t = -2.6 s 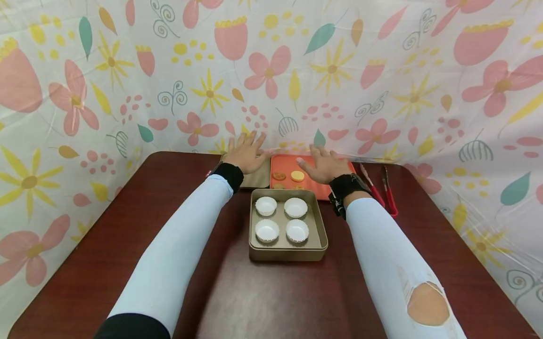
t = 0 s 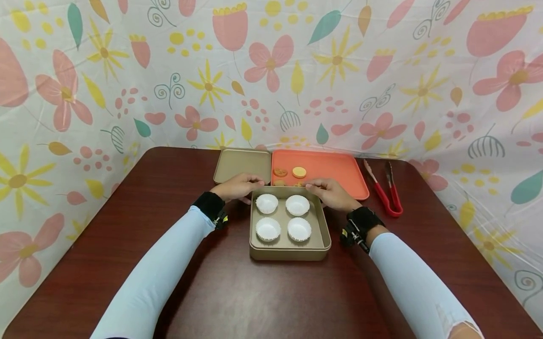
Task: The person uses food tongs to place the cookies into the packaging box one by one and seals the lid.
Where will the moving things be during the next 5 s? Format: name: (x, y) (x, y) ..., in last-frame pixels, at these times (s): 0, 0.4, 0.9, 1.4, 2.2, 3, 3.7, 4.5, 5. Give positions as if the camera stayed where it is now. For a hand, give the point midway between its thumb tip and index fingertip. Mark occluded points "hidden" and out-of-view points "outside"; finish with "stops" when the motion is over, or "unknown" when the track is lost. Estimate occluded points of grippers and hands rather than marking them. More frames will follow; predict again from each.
square gold tin with paper cups: (289, 222) (289, 223) (289, 223) (290, 224) (289, 228) (290, 237) (289, 242) stops
left hand: (273, 184) (273, 187) (274, 186) (274, 187) (274, 190) (274, 200) (273, 203) (273, 203) (274, 198)
right hand: (313, 187) (315, 189) (315, 190) (316, 190) (317, 194) (318, 203) (318, 207) (319, 204) (349, 178)

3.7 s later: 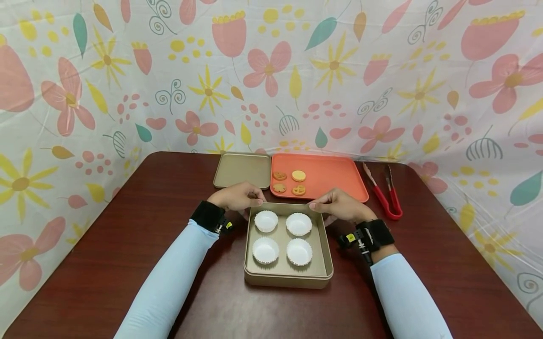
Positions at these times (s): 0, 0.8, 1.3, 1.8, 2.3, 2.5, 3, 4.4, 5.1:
red-handled metal tongs: (384, 192) (384, 192) (384, 192) (384, 192) (384, 192) (385, 190) (386, 191) (395, 187) (397, 167)
right hand: (317, 209) (317, 207) (347, 180) (387, 167) (402, 188) (398, 197) (395, 206) (405, 196) (408, 172)

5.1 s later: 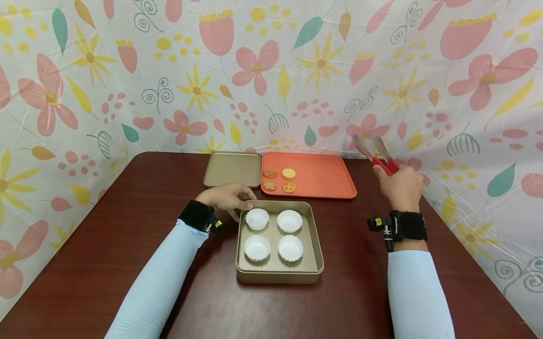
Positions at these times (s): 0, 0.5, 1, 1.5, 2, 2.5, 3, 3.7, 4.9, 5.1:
red-handled metal tongs: (383, 163) (377, 158) (362, 158) (340, 161) (326, 168) (318, 172) (313, 177) (311, 183) (312, 177) (313, 174)
right hand: (393, 168) (386, 167) (375, 167) (351, 172) (340, 178) (333, 183) (329, 188) (325, 191) (328, 188) (328, 183)

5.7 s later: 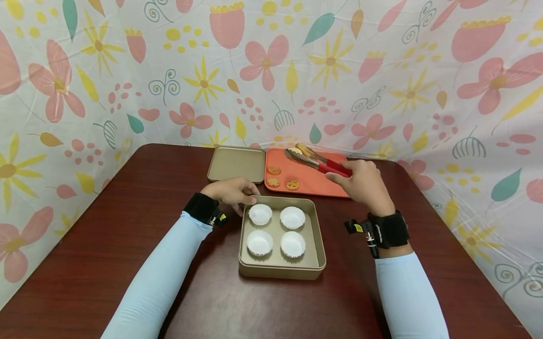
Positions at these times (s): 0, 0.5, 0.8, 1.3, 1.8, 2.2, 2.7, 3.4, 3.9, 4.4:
red-handled metal tongs: (324, 165) (323, 170) (319, 176) (312, 190) (304, 200) (300, 204) (296, 204) (299, 201) (311, 192) (319, 180)
round yellow cookie: (296, 152) (289, 159) (282, 168) (274, 187) (268, 201) (266, 207) (264, 208) (262, 215) stops
right hand: (341, 169) (341, 174) (339, 187) (333, 199) (325, 203) (324, 212) (315, 209) (320, 206) (332, 196) (342, 193)

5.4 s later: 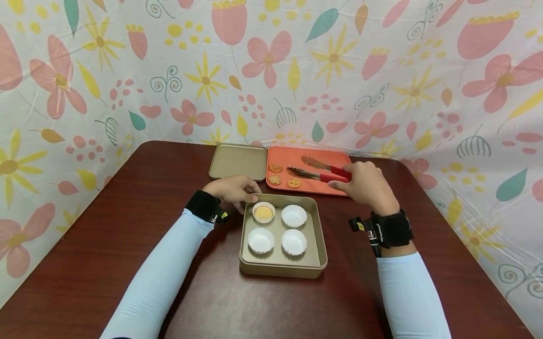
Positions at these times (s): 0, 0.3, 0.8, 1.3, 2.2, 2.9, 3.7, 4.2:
red-handled metal tongs: (325, 172) (323, 175) (320, 180) (320, 183) (321, 185) (320, 185) (328, 176) (334, 176)
pretzel-shaped cookie: (294, 184) (294, 184) (294, 184) (294, 184) (294, 184) (296, 180) (303, 168) (306, 168)
right hand: (344, 182) (341, 185) (340, 189) (338, 192) (335, 193) (334, 188) (343, 183) (351, 181)

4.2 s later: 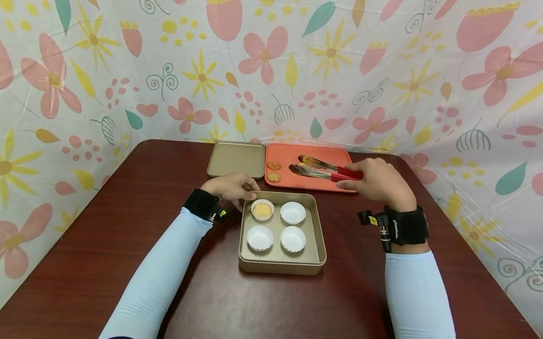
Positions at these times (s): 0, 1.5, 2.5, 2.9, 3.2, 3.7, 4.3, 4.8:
red-handled metal tongs: (333, 172) (329, 190) (326, 199) (324, 201) (324, 201) (326, 199) (319, 169) (312, 161)
pretzel-shaped cookie: (304, 165) (294, 186) (295, 197) (295, 200) (295, 200) (292, 217) stops
right hand: (349, 177) (345, 193) (342, 202) (339, 204) (339, 204) (341, 202) (335, 178) (326, 170)

